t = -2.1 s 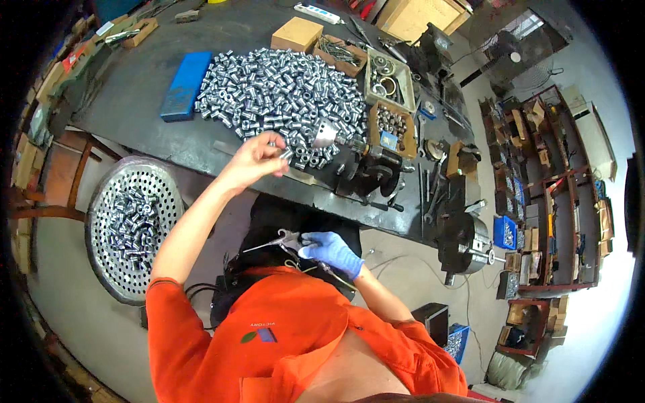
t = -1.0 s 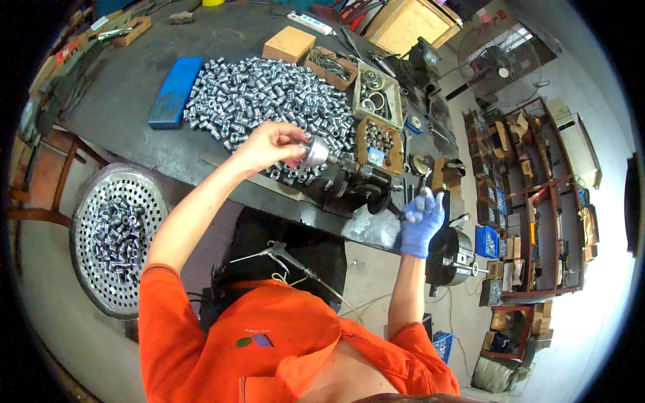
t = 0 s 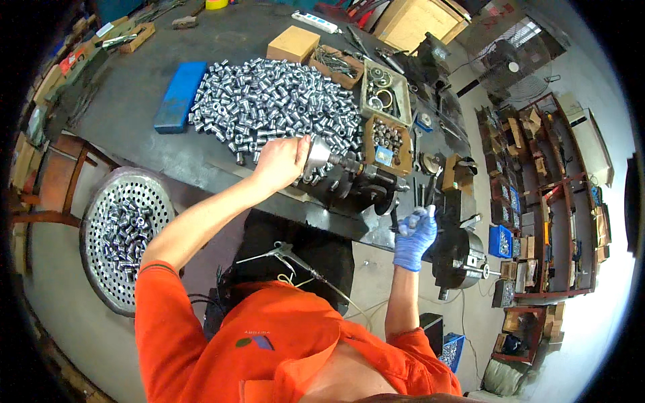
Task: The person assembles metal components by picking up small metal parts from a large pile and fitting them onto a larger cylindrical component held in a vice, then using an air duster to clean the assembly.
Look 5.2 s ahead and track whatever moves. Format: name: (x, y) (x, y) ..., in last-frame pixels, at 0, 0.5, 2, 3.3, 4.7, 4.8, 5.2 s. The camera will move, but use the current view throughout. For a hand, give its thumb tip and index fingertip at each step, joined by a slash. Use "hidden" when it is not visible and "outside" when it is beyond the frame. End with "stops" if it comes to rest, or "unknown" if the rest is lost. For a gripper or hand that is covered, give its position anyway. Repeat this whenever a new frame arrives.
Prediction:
metal air blow gun: (281, 251) (281, 251) (281, 251) (281, 251) (280, 191) (272, 190) (186, 177)
black hand crank: (395, 217) (407, 195) (408, 194) (408, 194) (384, 219) stops
left hand: (307, 137)/(297, 152) (307, 135)/(293, 160) (307, 132)/(304, 151) (298, 137)/(298, 151) (268, 228)/(268, 200) (290, 225)/(294, 206) (215, 180)/(223, 168)
right hand: (433, 207)/(419, 208) (455, 171)/(440, 170) (454, 171)/(444, 169) (446, 182)/(436, 181) (273, 253)/(279, 240) (263, 254)/(263, 233) (329, 264)/(329, 255)

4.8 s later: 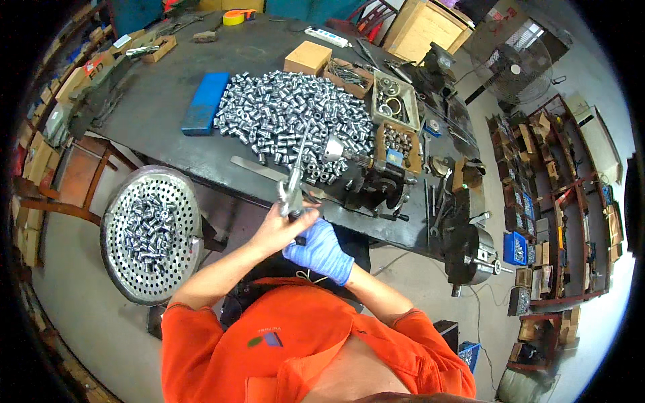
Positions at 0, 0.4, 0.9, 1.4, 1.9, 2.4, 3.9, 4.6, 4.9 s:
metal air blow gun: (293, 187) (215, 169) (257, 204) (275, 199) (274, 199) (274, 199) (275, 207) (354, 262) (327, 260)
black hand crank: (396, 215) (396, 215) (401, 217) (416, 201) (421, 195) (421, 184) (416, 194) stops
left hand: (310, 216)/(313, 200) (244, 170)/(250, 163) (273, 223)/(262, 222) (281, 216)/(273, 217) (280, 214)/(272, 216) (281, 217)/(272, 215) (302, 226)/(290, 212) (274, 238)/(279, 239) (296, 207)/(296, 201)
right hand: (284, 243)/(284, 224) (345, 256)/(344, 249) (427, 215)/(419, 215) (432, 194)/(419, 194) (462, 169)/(449, 168) (429, 171)/(421, 171) (280, 251)/(290, 198) (351, 278)/(353, 263) (331, 278)/(334, 274)

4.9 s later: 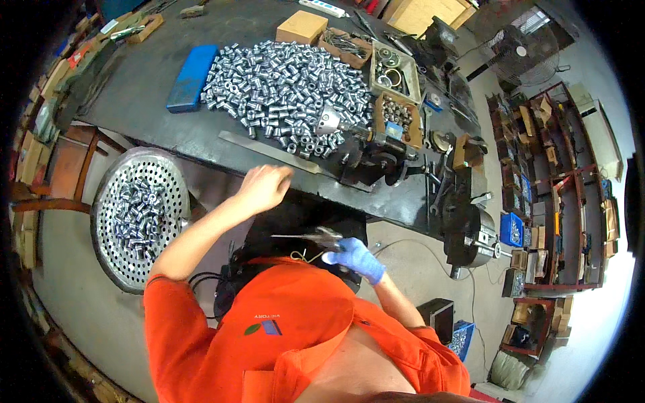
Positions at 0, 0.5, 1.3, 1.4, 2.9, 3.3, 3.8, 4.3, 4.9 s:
metal air blow gun: (322, 238) (299, 226) stops
black hand crank: (416, 170) (416, 170) (418, 171) (418, 174) (418, 173) (416, 152) (416, 149) (410, 180) (418, 156)
small silver metal fitting: hidden (313, 139) (316, 119) (317, 118) (322, 119) (322, 119) (323, 116) (311, 119) (322, 114)
left hand: (288, 182)/(289, 176) (309, 158)/(307, 149) (315, 114)/(318, 121) (316, 115)/(318, 122) (322, 104)/(313, 121) (323, 103)/(313, 120) (323, 103)/(318, 125) (316, 105)/(315, 126) (324, 105)/(321, 124)
right hand: (327, 257)/(330, 252) (331, 242)/(330, 236) (471, 171)/(456, 163) (470, 166)/(455, 158) (465, 151)/(449, 150) (440, 124)/(430, 131) (428, 131)/(424, 132) (453, 169)/(441, 167) (447, 130)/(438, 134)

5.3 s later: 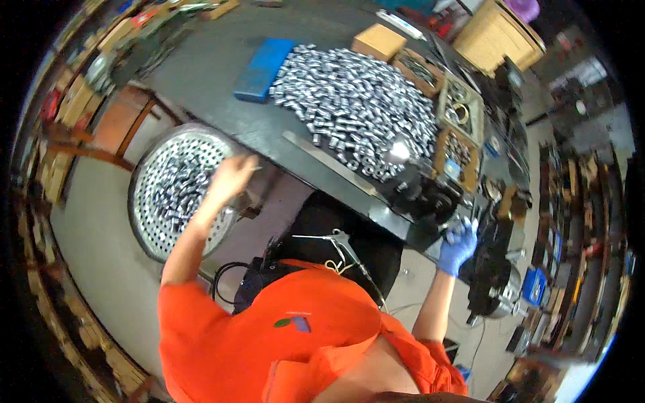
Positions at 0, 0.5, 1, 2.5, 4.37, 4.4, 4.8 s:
black hand crank: (450, 227) (451, 221) (452, 224) (456, 217) (464, 224) (465, 221) (465, 199)
small silver metal fitting: hidden hidden (347, 154) (384, 142) stops
left hand: (254, 160)/(249, 171) (286, 154)/(282, 148) (348, 163)/(342, 159) (389, 140)/(388, 147) (384, 144)/(388, 141) (384, 145)/(388, 141) (390, 138)/(379, 153)
right hand: (478, 225)/(468, 222) (471, 214)/(463, 212) (472, 218)/(462, 215) (471, 212)/(465, 211) (509, 214)/(495, 211) (509, 209)/(497, 206) (488, 179)/(479, 181)

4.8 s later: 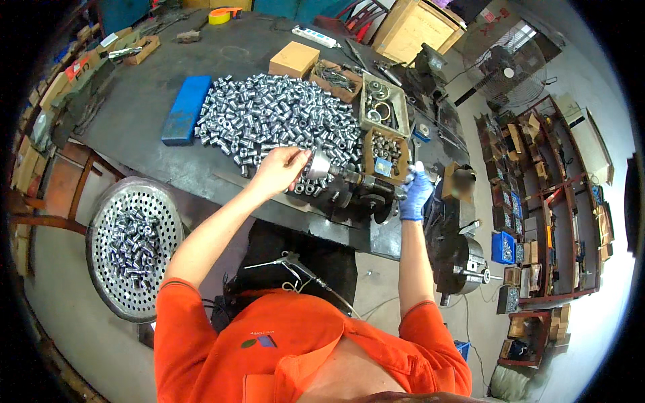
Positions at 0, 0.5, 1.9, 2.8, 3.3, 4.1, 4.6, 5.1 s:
black hand crank: (402, 191) (399, 223) (400, 219) (396, 211) (394, 216) (396, 217) (398, 223) (401, 193)
small silver metal fitting: hidden hidden hidden hidden (246, 161) (306, 160) stops
left hand: (309, 154)/(303, 171) (307, 148)/(299, 166) (300, 158)/(301, 160) (177, 204)/(171, 198) (249, 175)/(243, 169) (305, 157)/(308, 159) (305, 161)/(309, 155) (312, 153)/(302, 176)
right hand: (421, 166)/(412, 170) (440, 209)/(425, 209) (443, 210)/(429, 204) (412, 201)/(404, 203) (413, 204)/(404, 206) (413, 208)/(404, 209) (440, 209)/(425, 208) (416, 176)/(408, 181)

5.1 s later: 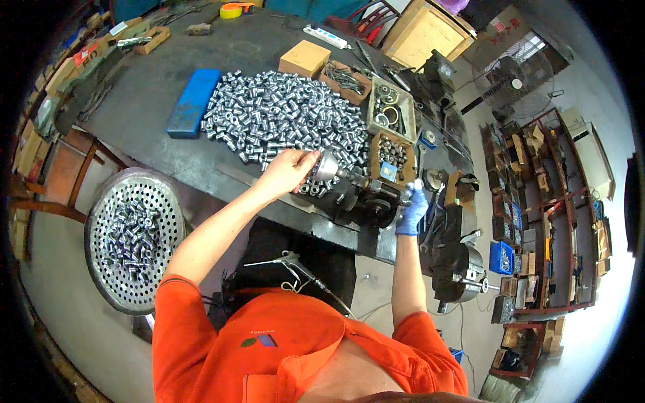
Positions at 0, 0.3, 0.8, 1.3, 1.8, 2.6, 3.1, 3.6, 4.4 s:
black hand crank: (405, 198) (394, 231) (394, 228) (409, 210) (401, 202) (395, 222) (394, 222) (395, 223) (397, 232)
small silver metal fitting: (316, 161) (316, 162) (314, 162) (311, 160) (267, 165) hidden hidden hidden hidden
small silver metal fitting: hidden hidden hidden hidden hidden hidden (242, 157) (310, 160) (313, 161)
left hand: (319, 154)/(308, 177) (317, 153)/(308, 174) (315, 152)/(306, 173) (311, 151)/(306, 169) (265, 163)/(266, 164) (233, 157)/(226, 156) (243, 162)/(238, 161) (309, 161)/(313, 157) (313, 159)/(315, 164)
right hand: (420, 182)/(412, 186) (425, 220)/(413, 220) (421, 216)/(409, 216) (450, 195)/(441, 191) (416, 184)/(407, 188) (415, 213)/(406, 215) (415, 213)/(406, 214) (417, 216)/(408, 216) (428, 219)/(417, 219)

